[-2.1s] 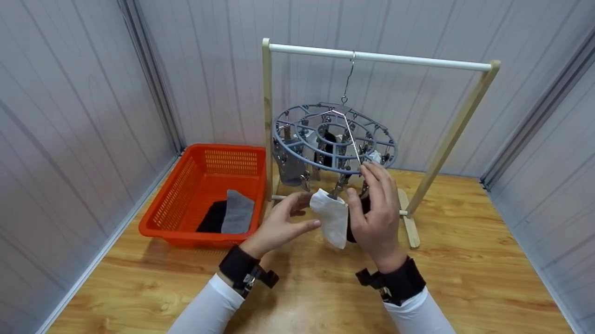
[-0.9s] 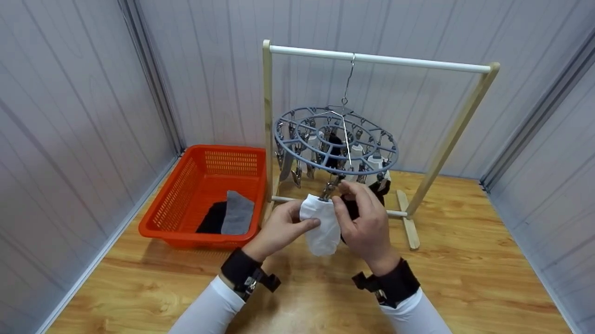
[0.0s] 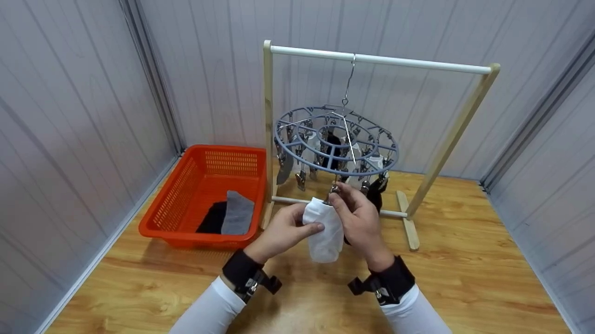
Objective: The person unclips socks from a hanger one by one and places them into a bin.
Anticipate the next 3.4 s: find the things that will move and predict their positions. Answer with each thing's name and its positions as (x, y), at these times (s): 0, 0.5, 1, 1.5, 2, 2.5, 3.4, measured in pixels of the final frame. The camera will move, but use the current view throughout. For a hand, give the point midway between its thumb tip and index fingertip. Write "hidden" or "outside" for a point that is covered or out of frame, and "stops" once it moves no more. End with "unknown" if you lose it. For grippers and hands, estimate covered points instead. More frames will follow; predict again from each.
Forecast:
white sock: (324, 230) (324, 231) (322, 232) (321, 234) (316, 236) (310, 236) (286, 222)
left hand: (320, 217) (322, 218) (320, 218) (319, 221) (315, 224) (310, 224) (285, 207)
right hand: (330, 187) (331, 189) (333, 189) (334, 189) (336, 188) (333, 190) (354, 180)

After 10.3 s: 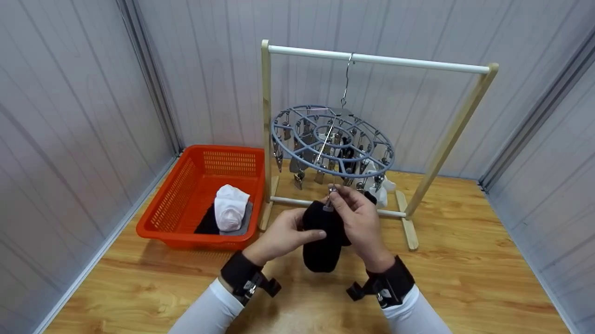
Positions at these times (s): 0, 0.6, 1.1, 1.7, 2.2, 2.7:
black sock: (322, 237) (320, 235) (318, 234) (316, 235) (310, 238) (306, 233)
left hand: (324, 224) (322, 224) (321, 225) (319, 224) (315, 225) (311, 221)

